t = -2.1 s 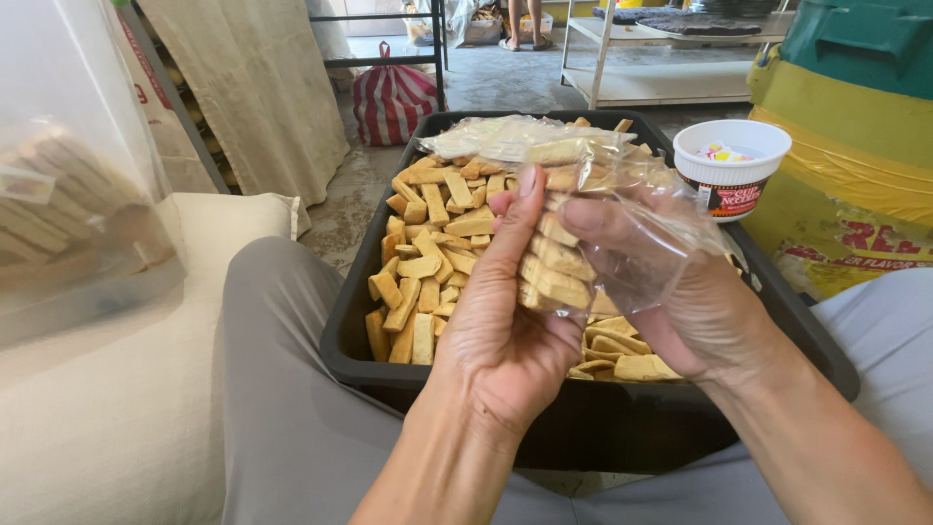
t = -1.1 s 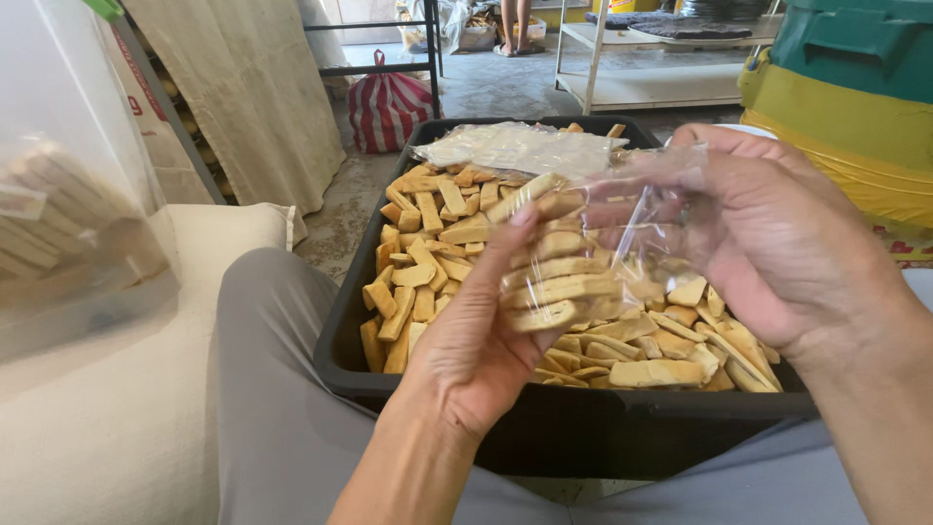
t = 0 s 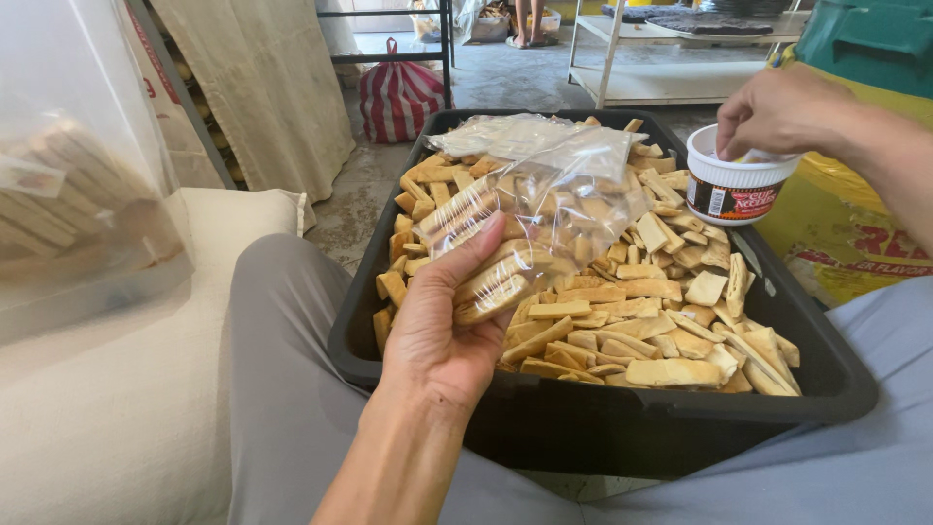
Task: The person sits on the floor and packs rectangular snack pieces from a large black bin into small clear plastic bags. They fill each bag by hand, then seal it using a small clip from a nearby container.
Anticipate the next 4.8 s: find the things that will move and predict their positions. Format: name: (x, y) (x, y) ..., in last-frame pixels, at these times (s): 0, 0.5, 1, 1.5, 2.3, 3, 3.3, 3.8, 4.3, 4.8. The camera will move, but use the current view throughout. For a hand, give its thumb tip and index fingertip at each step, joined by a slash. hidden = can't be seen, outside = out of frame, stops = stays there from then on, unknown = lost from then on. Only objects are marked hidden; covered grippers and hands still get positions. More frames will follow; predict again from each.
clear bag packed with biscuits: (513, 226) (531, 221) (515, 221) (523, 225) (579, 240) (647, 263) hidden hidden hidden hidden
small white printed label: hidden hidden (725, 148) (742, 104) (562, 223) (660, 301) hidden hidden hidden hidden
flat stack of empty plastic bags: (536, 140) (536, 140) (536, 140) (536, 140) (536, 140) (536, 140) (536, 140) (536, 140) (550, 146) (581, 187)
left hand: (492, 228)/(487, 211) (511, 236)/(509, 223) (481, 226)/(488, 210) (494, 232)/(497, 220) (509, 210)/(554, 209) (614, 238)/(634, 226) (326, 38)/(339, 37) (103, 14)/outside (404, 156)/(413, 116) (569, 224)/(567, 194)
right hand: (714, 162)/(708, 153) (730, 132)/(726, 120) (719, 147)/(718, 137) (745, 90)/(752, 80) (611, 209)/(592, 178) (632, 167)/(622, 177) (646, 127)/(634, 140) (560, 232)/(563, 240) (568, 176)/(575, 179) (595, 217)/(591, 216)

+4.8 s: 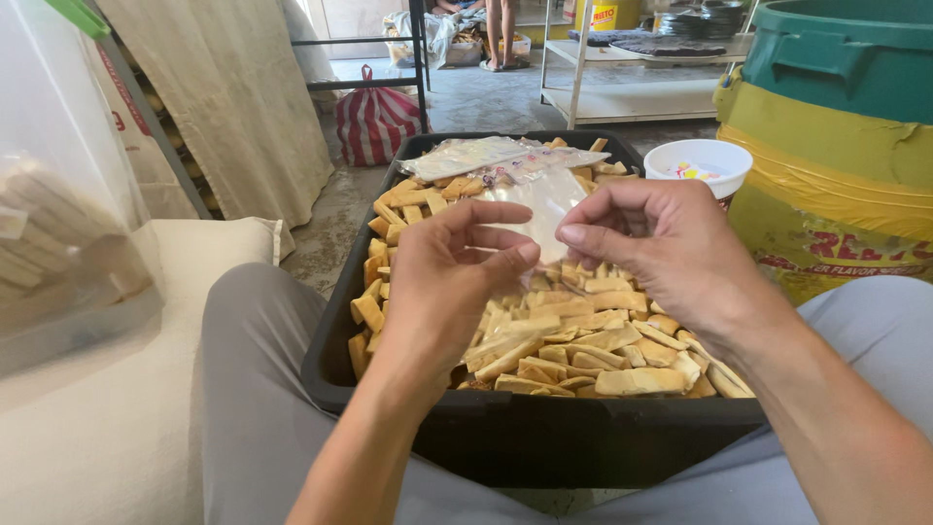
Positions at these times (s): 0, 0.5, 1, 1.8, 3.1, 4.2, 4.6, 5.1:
flat stack of empty plastic bags: (542, 209) (529, 225) stops
single clear plastic bag: (542, 270) (545, 301) (541, 322) (507, 362) (537, 353) (631, 348) (573, 386) (527, 234)
left hand: (538, 242)/(537, 213) (548, 262)/(547, 278) (516, 271)/(519, 276) (508, 246)/(509, 272) (476, 210)/(474, 242) (515, 242)/(566, 362) (496, 223)/(543, 329) (449, 237)/(475, 239)
right hand: (564, 234)/(560, 233) (579, 225)/(577, 247) (561, 249)/(566, 233) (569, 249)/(570, 255) (559, 287)/(540, 288) (645, 251)/(647, 326) (633, 305)/(642, 370) (512, 272)/(485, 241)

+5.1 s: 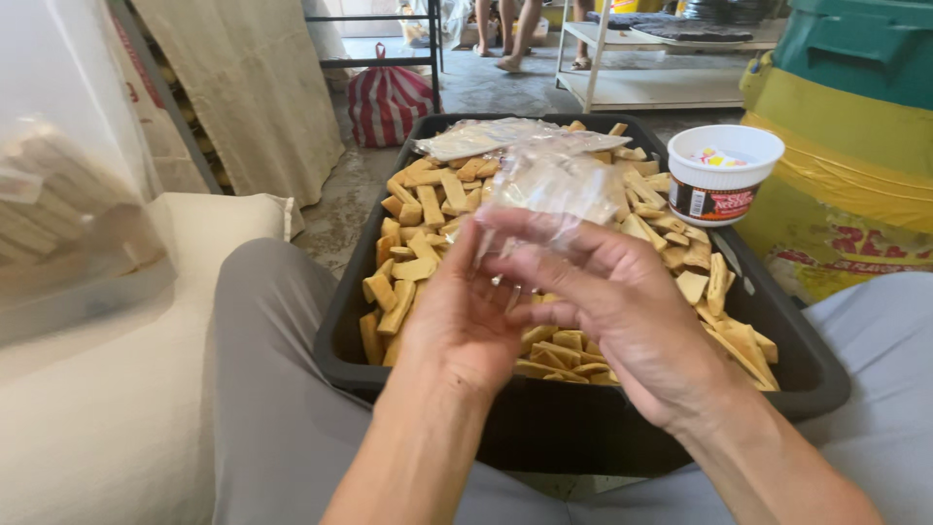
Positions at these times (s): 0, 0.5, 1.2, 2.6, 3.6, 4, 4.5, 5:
flat stack of empty plastic bags: (554, 204) (522, 227) (550, 150) (528, 203) (584, 89) (518, 241) (520, 245) (524, 249)
single clear plastic bag: (542, 219) (406, 197) (411, 233) (358, 214) (361, 238) (366, 236) (367, 238) (378, 245)
left hand: (462, 219)/(488, 222) (343, 231)/(364, 213) (362, 259)/(388, 241) (329, 239)/(337, 216) (336, 255)/(351, 239) (335, 259)/(351, 242) (341, 259)/(356, 243) (358, 259)/(369, 244)
right hand: (527, 255)/(500, 224) (551, 224)/(577, 186) (568, 121)/(614, 75) (570, 201)/(591, 171) (596, 93)/(609, 78) (535, 232)/(540, 200) (538, 253)/(552, 224) (537, 253)/(544, 235)

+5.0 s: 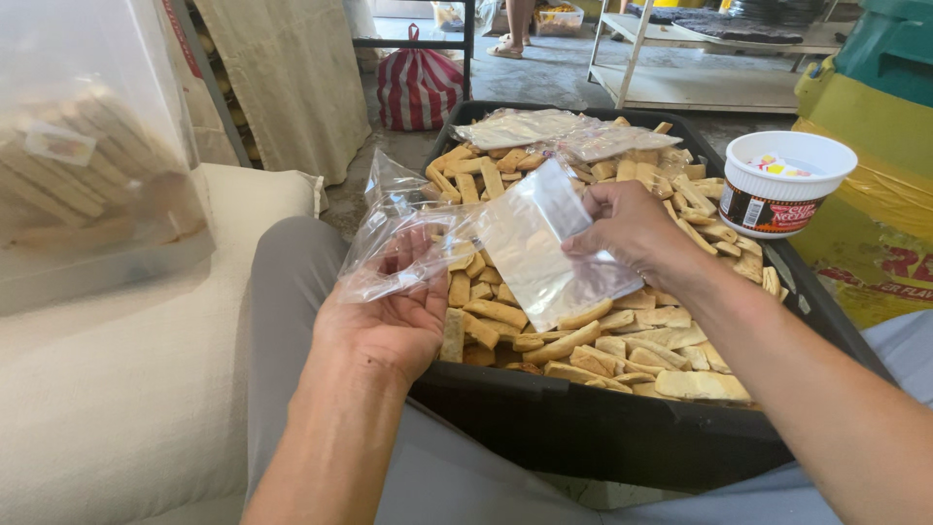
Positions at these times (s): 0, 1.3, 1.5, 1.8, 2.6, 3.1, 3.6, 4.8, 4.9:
flat stack of empty plastic bags: (554, 245) (645, 49) (586, 142) stops
single clear plastic bag: (408, 230) (418, 239) (419, 240) (421, 238) (465, 215) (636, 271) (624, 358) (706, 405) (700, 433)
left hand: (387, 244)/(399, 229) (401, 251)/(412, 233) (406, 249)/(416, 235) (405, 250)/(415, 234) (376, 241)/(409, 238) (458, 114)/(452, 108) (621, 248)/(596, 310) (560, 213)/(623, 355) (611, 255)/(620, 418)
right hand: (566, 250)/(574, 232) (633, 15)/(609, 25) (555, 158)/(540, 135) (557, 169)/(546, 139) (438, 296)/(454, 266) (710, 196)/(720, 223) (684, 240)/(652, 259) (707, 290)/(739, 360) (709, 319)/(744, 402)

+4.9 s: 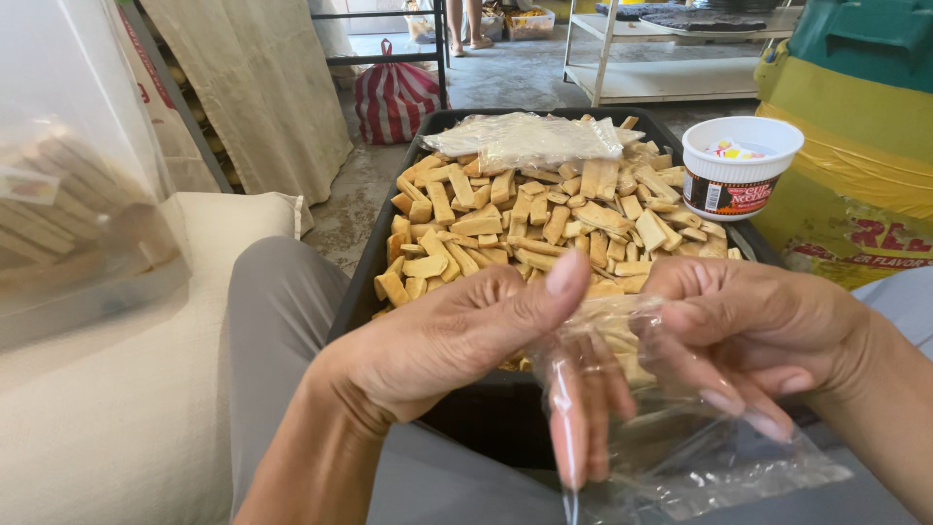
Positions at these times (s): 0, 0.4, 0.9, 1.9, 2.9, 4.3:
single clear plastic bag: (674, 416) (574, 159) (457, 212) (507, 238) (562, 225) (522, 230)
rectangular golden biscuit: hidden hidden hidden (538, 237) (532, 258) (510, 283)
left hand: (565, 249)/(596, 408) (408, 176)/(441, 181) (391, 238)/(415, 228) (466, 239)/(493, 214) (493, 239)/(545, 225) (463, 270)/(509, 243)
right hand: (679, 304)/(719, 383) (578, 180)/(550, 195) (587, 259)/(577, 226) (560, 251)/(558, 216) (568, 249)/(571, 193) (786, 195)/(778, 183)

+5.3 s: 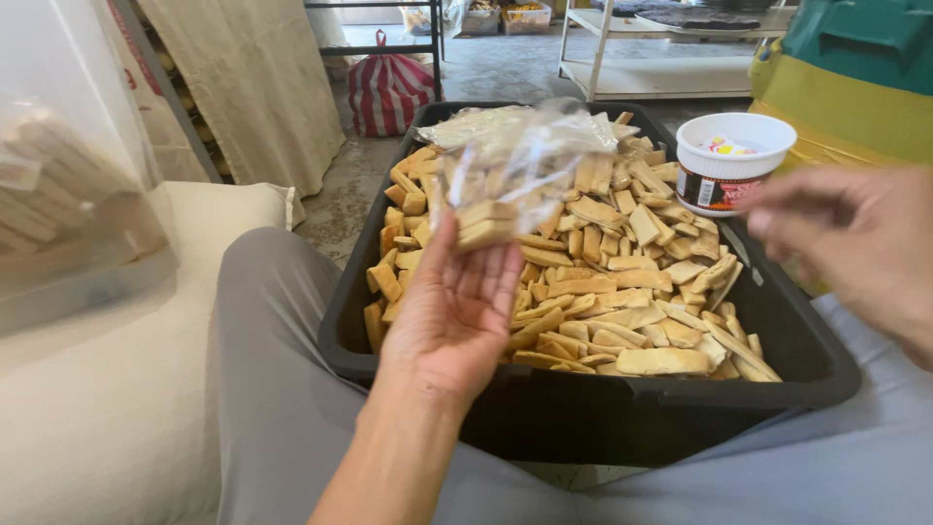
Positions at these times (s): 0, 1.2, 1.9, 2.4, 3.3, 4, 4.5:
single clear plastic bag: (513, 178) (519, 182) (508, 171) (568, 168) (525, 196) (522, 195) (519, 174)
rectangular golden biscuit: (485, 238) (484, 241) (485, 229) (527, 227) (483, 260) (482, 259) (486, 243)
rectangular golden biscuit: (485, 216) (485, 221) (484, 209) (527, 206) (488, 239) (486, 239) (488, 221)
rectangular golden biscuit: hidden (683, 245) (700, 174) (577, 173) (492, 217) (488, 219) (488, 202)
long golden biscuit: hidden hidden hidden hidden hidden (710, 181) (734, 85)
left hand: (452, 213)/(473, 218) (451, 212)/(478, 220) (441, 205)/(463, 203) (497, 197)/(519, 194) (457, 223)/(470, 225) (454, 221)/(470, 224) (452, 204)/(474, 205)
right hand: (746, 229)/(729, 210) (729, 230)/(709, 237) (760, 199)/(773, 172) (610, 187)/(633, 147) (748, 383)/(795, 381) (783, 198)/(776, 193) (766, 111)/(820, 56)

